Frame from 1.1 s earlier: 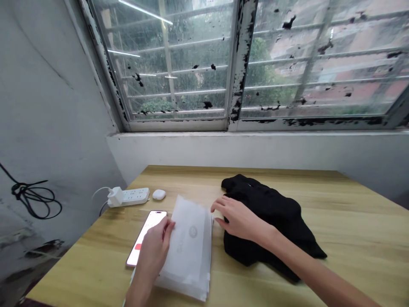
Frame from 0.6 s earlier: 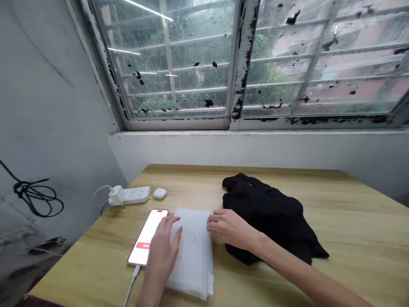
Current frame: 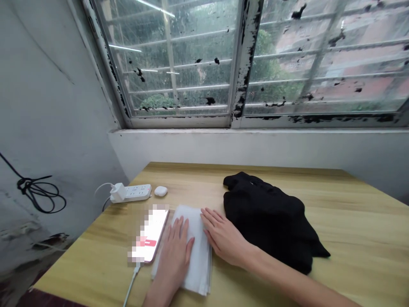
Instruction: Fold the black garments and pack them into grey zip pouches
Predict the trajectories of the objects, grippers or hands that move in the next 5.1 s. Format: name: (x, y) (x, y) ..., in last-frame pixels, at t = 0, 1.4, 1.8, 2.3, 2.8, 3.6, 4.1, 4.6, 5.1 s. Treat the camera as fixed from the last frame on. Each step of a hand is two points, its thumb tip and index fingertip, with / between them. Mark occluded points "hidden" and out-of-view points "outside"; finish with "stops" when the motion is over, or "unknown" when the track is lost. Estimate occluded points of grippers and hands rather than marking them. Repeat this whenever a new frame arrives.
pile of black garments: (271, 220) (271, 220) (271, 220) (265, 224) (264, 219) (260, 227) (253, 215) (257, 231) (264, 223)
left hand: (189, 237)/(189, 221) (193, 230)/(193, 213) (193, 231)/(195, 213) stops
right hand: (205, 230)/(196, 217) (203, 232)/(202, 213) (210, 239)/(201, 220) (252, 208)/(240, 194) (266, 174)/(275, 184) (245, 187)/(233, 186) (261, 179)/(255, 168) (256, 221)/(249, 200) (258, 206)/(260, 198)

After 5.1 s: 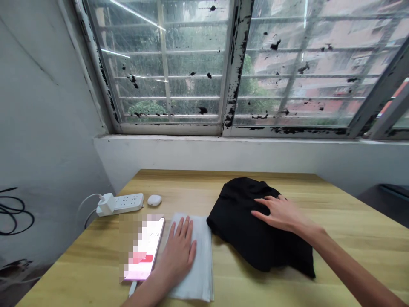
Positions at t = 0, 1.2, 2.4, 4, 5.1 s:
small black garment: hidden hidden (262, 220) (221, 236) (225, 234)
pile of black garments: (259, 226) (276, 231) (269, 234) (277, 234) (277, 234)
left hand: (193, 241)/(194, 222) (194, 241)/(194, 222) (196, 237)/(195, 221) (202, 226)/(202, 223) (203, 254)/(202, 259)
right hand: (252, 211)/(253, 202) (244, 210)/(250, 198) (284, 198)/(282, 201) (248, 198)/(247, 206) (253, 224)/(255, 229)

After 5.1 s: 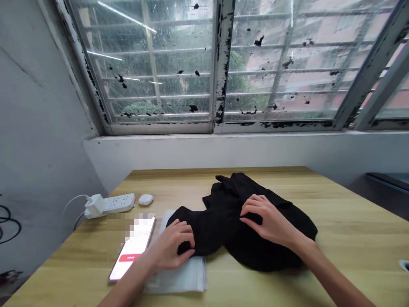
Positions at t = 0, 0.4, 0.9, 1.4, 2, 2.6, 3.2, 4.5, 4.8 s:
small black garment: (214, 229) (215, 222) (218, 224) (219, 224) (219, 223) (220, 224) (219, 225) (220, 244) (221, 255)
left hand: (192, 250)/(191, 255) (174, 211)/(176, 217) (179, 215)/(178, 213) (177, 214)/(182, 219) (190, 236)/(186, 240) (178, 220)/(181, 226) (182, 221)/(184, 226) (173, 211)/(172, 213) (172, 221)/(170, 228)
right hand: (241, 217)/(243, 222) (245, 204)/(244, 207) (252, 198)/(251, 202) (253, 197)/(254, 198) (257, 191)/(252, 188) (255, 198)/(254, 200) (249, 198)/(245, 202) (252, 198)/(251, 199) (249, 212)/(249, 214)

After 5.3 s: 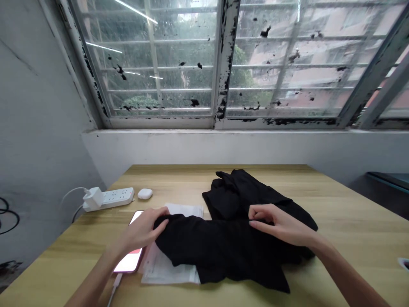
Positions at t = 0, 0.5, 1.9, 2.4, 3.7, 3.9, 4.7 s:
small black garment: (219, 248) (203, 237) (212, 244) (211, 246) (213, 240) (214, 241) (199, 239)
left hand: (166, 220)/(167, 227) (165, 218)/(155, 230) (183, 228)/(185, 226) (184, 234)/(189, 226) (187, 252)/(194, 232) (188, 250)/(193, 232) (185, 243)/(190, 224)
right hand: (247, 221)/(256, 228) (226, 253)/(218, 242) (218, 222)/(218, 221) (228, 224)/(220, 226) (235, 213)/(231, 209) (232, 212)/(229, 206) (208, 214)/(205, 208)

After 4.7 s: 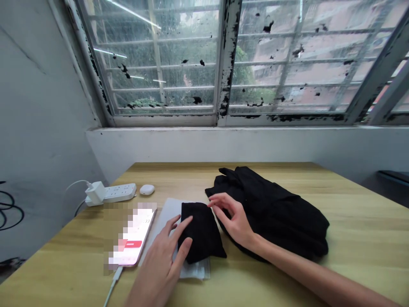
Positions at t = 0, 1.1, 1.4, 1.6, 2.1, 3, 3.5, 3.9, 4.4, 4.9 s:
small black garment: (201, 233) (201, 236) (200, 244) (201, 247) (201, 248) (217, 228) (211, 234) (219, 217) (220, 215) (213, 219)
left hand: (187, 236)/(192, 217) (185, 242)/(195, 219) (190, 251)/(194, 225) (194, 260)/(195, 233) (193, 263)/(197, 237) (188, 249)/(189, 225) (195, 263)/(193, 238) (187, 254)/(202, 236) (192, 265)/(201, 243) (192, 264)/(198, 254)
right hand: (211, 207)/(207, 201) (208, 238)/(199, 228) (212, 242)/(205, 237) (216, 248)/(206, 239) (213, 246)/(203, 243) (220, 224)/(229, 219) (219, 237)/(225, 233) (222, 213)/(235, 215) (223, 210)/(236, 213) (215, 214)/(223, 209)

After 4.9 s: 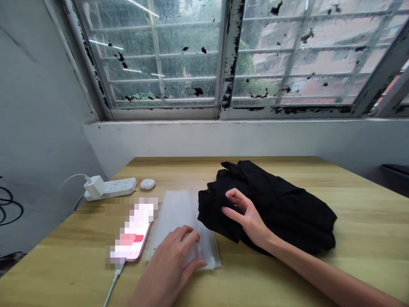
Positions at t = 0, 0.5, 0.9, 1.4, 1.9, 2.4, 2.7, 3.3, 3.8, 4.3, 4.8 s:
translucent grey zip pouch: (176, 225) (175, 223) (178, 220) (174, 222) (177, 223) (182, 212) (179, 211) (178, 208) (177, 208) (174, 214) (179, 215)
small black garment: (217, 213) (214, 221) (221, 213) (216, 220) (222, 210) (233, 197) (233, 210) (216, 221) (218, 210) (213, 217) (208, 213)
left hand: (195, 258)/(202, 248) (196, 252)/(196, 247) (197, 254)/(197, 247) (194, 241)/(193, 237) (196, 246)/(199, 235) (183, 231)/(190, 228) (183, 228)/(191, 219) (189, 233)/(200, 225) (195, 236)/(207, 228) (195, 235)/(206, 226) (196, 237)/(209, 234)
right hand: (219, 208)/(228, 203) (217, 219)/(216, 214) (222, 206)/(219, 202) (213, 212)/(214, 205) (225, 201)/(222, 196) (238, 194)/(235, 188) (237, 196)/(230, 189) (215, 208)/(219, 208) (221, 201)/(223, 200) (211, 218)/(214, 213) (224, 223)/(210, 231)

